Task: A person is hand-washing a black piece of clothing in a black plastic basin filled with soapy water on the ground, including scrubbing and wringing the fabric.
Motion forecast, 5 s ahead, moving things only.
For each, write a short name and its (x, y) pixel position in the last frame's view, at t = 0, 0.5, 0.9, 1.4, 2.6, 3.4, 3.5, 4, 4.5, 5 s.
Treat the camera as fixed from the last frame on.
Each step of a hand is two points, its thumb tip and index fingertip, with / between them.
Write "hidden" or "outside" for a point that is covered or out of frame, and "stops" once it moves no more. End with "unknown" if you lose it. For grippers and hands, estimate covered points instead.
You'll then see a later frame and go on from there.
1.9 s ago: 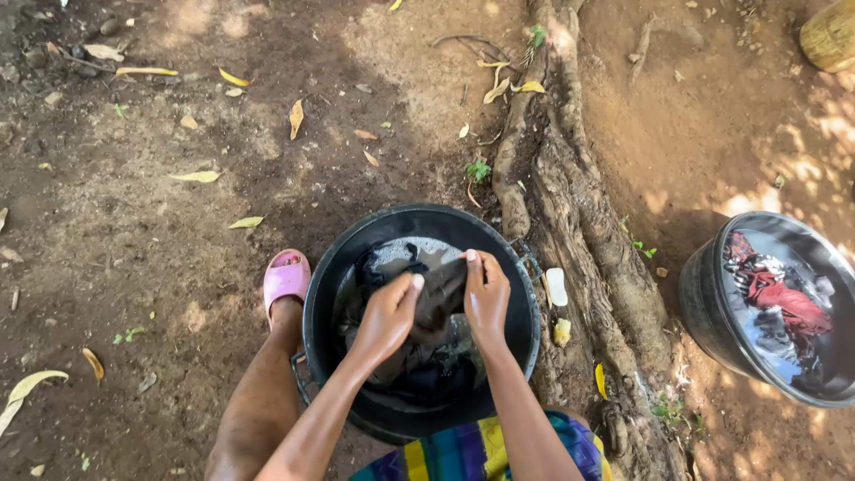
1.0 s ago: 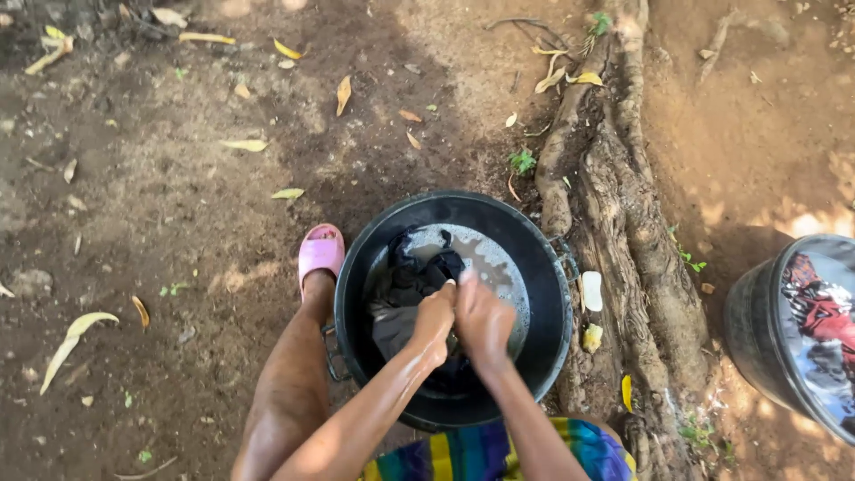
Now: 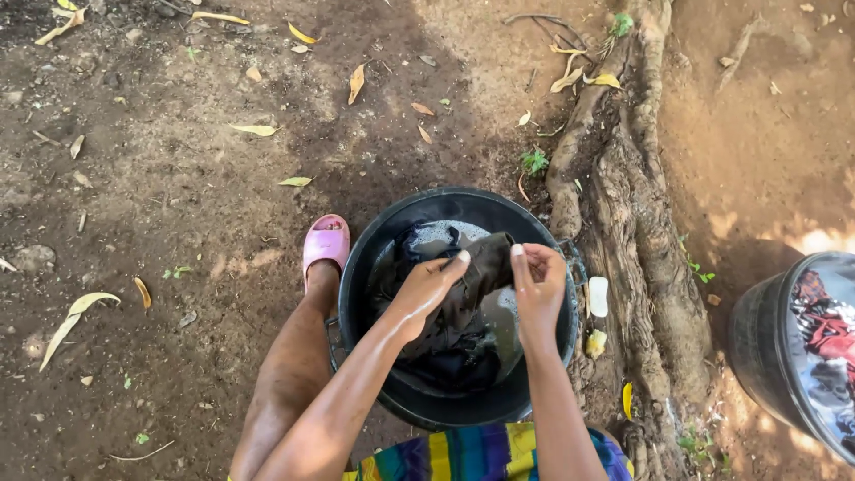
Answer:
black piece of clothing: (470, 291) (442, 303) (456, 299) (454, 313) (413, 304) (472, 305) (466, 301) (465, 314) (459, 316) (474, 301)
left hand: (463, 258)/(464, 268) (452, 253)/(457, 252) (459, 260)/(455, 244) (466, 267)/(464, 256) (461, 280)/(478, 306) (466, 265)/(461, 290) (441, 254)/(435, 260) (467, 281)/(466, 270) (480, 282)/(474, 288) (458, 303)/(447, 290)
right hand: (517, 249)/(524, 249) (458, 270)/(455, 256) (470, 262)/(466, 261) (473, 263)/(465, 259) (478, 282)/(471, 308) (527, 242)/(505, 278) (536, 238)/(510, 278) (464, 266)/(461, 256) (476, 260)/(473, 242) (578, 242)/(552, 244)

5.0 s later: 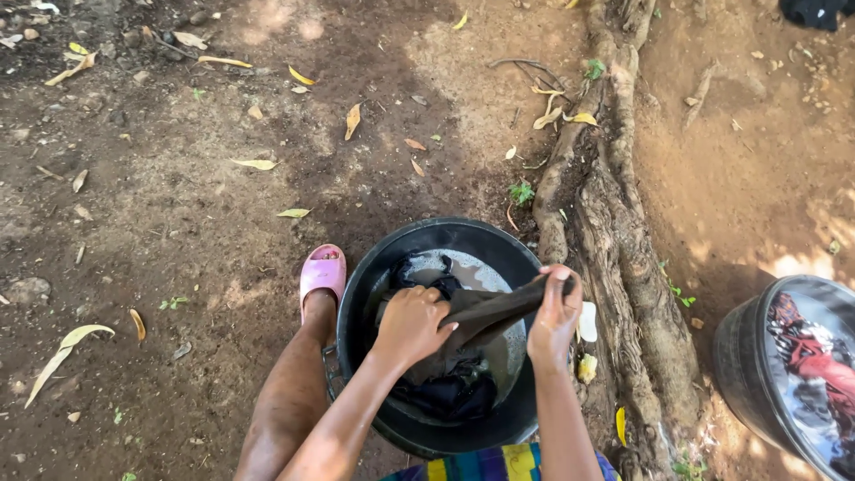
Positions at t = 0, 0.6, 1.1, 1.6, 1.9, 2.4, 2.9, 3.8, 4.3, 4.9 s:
black piece of clothing: (468, 325) (470, 313) (460, 331) (468, 315) (451, 323) (403, 333) (440, 344) (450, 337) (444, 339) (457, 344)
left hand: (452, 327)/(441, 315) (443, 299)/(432, 297) (466, 309)/(456, 301) (472, 286)/(460, 281) (433, 283)/(433, 312) (448, 299)/(462, 323) (434, 272)/(441, 307) (457, 289)/(450, 290) (439, 302)/(438, 293) (476, 292)/(462, 317)
right hand: (563, 268)/(540, 271) (560, 275)/(542, 270) (487, 297)/(493, 292) (514, 270)/(505, 266) (408, 324)/(423, 347) (480, 288)/(472, 322) (448, 281)/(442, 305) (461, 294)/(456, 287) (459, 300)/(450, 305) (501, 292)/(491, 290)

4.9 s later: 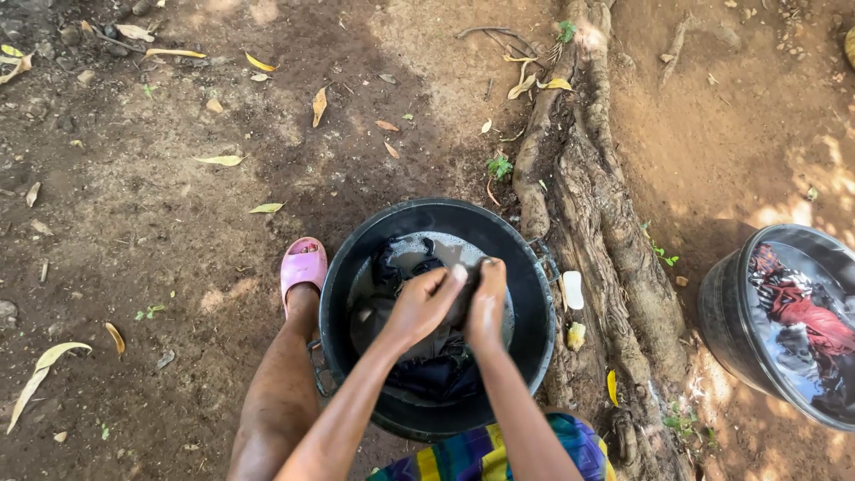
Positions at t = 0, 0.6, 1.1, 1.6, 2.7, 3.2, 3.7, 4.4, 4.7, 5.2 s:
black piece of clothing: (441, 327) (391, 321) (380, 326) (448, 313) (385, 326) (415, 319) (406, 320) (418, 328) (435, 326) (444, 296)
left hand: (456, 272)/(444, 299) (418, 283)/(436, 306) (421, 261)/(434, 300) (437, 322)/(425, 306) (426, 292)/(440, 304) (388, 249)/(394, 288) (479, 342)/(474, 371) (428, 280)/(433, 291) (417, 267)/(419, 271) (414, 299)/(387, 305)
right hand: (481, 270)/(471, 269) (431, 307)/(436, 322) (448, 266)/(438, 282) (522, 249)/(494, 280) (426, 300)/(429, 324) (430, 285)/(420, 305) (446, 317)/(454, 307) (428, 283)/(434, 302) (453, 290)/(449, 301) (497, 261)/(506, 253)

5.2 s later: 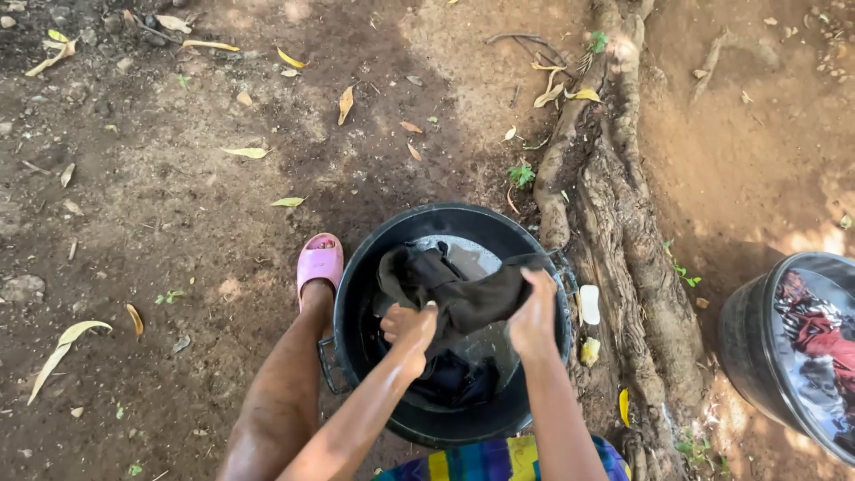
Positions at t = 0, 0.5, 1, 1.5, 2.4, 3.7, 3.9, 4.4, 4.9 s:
black piece of clothing: (457, 297) (410, 286) (408, 282) (408, 287) (410, 321) (407, 303) (419, 307) (423, 296) (426, 318)
left hand: (426, 298)/(399, 303) (429, 296)/(437, 304) (446, 292)/(451, 303) (452, 298)/(450, 291) (441, 294)/(447, 310) (438, 301)/(447, 307) (455, 320)/(459, 326) (418, 292)/(424, 317) (434, 298)/(442, 314)
right hand: (514, 264)/(522, 256) (415, 317)/(422, 318) (448, 291)/(446, 292) (426, 307)/(432, 320) (448, 287)/(462, 297) (429, 301)/(438, 303) (439, 307)/(465, 296) (404, 340)/(403, 343) (458, 292)/(466, 302)

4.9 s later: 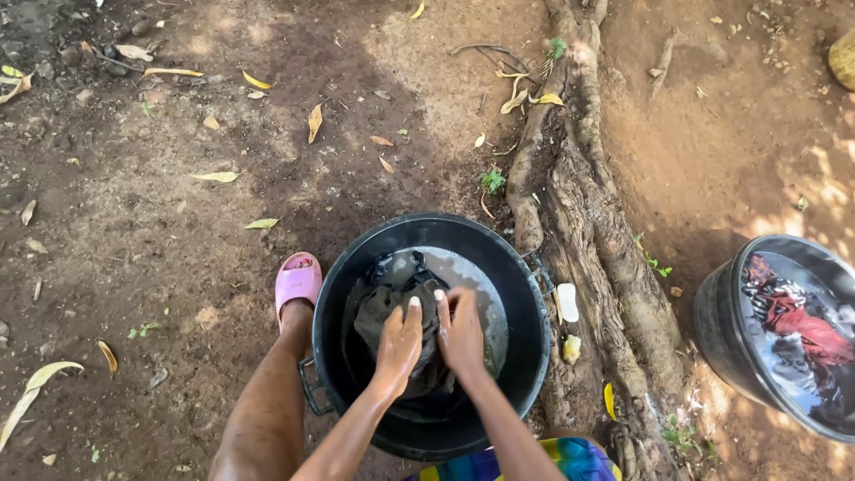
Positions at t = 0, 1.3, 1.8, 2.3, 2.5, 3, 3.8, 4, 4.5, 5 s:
black piece of clothing: (412, 326) (428, 347) (433, 318) (451, 325) (448, 316) (422, 355) (443, 347) (439, 340) (451, 343) (420, 329)
left hand: (418, 306)/(428, 321) (406, 301)/(409, 300) (383, 304)/(380, 316) (437, 323)/(441, 288) (439, 311)/(428, 296) (424, 277)/(429, 296) (426, 340)/(419, 306) (402, 351)/(392, 298) (371, 334)/(368, 321) (344, 264)/(349, 264)
right hand: (442, 298)/(451, 308) (440, 297)/(449, 303) (506, 271)/(498, 270) (507, 278)/(493, 262) (506, 279)/(497, 264) (439, 308)/(445, 295) (488, 277)/(491, 316) (518, 286)/(507, 323) (631, 284)/(598, 312) (495, 338)/(518, 281)

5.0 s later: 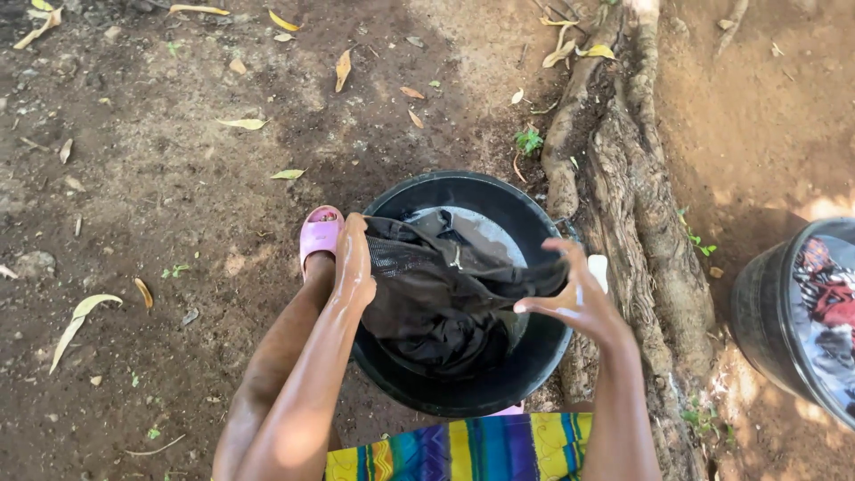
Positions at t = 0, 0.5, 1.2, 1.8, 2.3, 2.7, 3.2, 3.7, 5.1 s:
black piece of clothing: (441, 291) (472, 304) (457, 283) (428, 304) (456, 301) (429, 320) (439, 300) (433, 315) (444, 298)
left hand: (365, 220)/(371, 220) (443, 317)/(434, 291) (447, 233)/(430, 215) (419, 250)/(428, 263) (440, 250)/(447, 262) (434, 276)/(439, 264) (433, 273)/(438, 307) (476, 319)/(464, 306) (455, 256)/(431, 267)
right hand: (519, 306)/(548, 248) (560, 239)/(576, 235) (516, 257)/(511, 218) (412, 304)/(422, 292) (469, 275)/(483, 238) (425, 315)/(424, 255) (479, 273)/(470, 246) (443, 292)/(485, 285) (472, 281)/(466, 269)

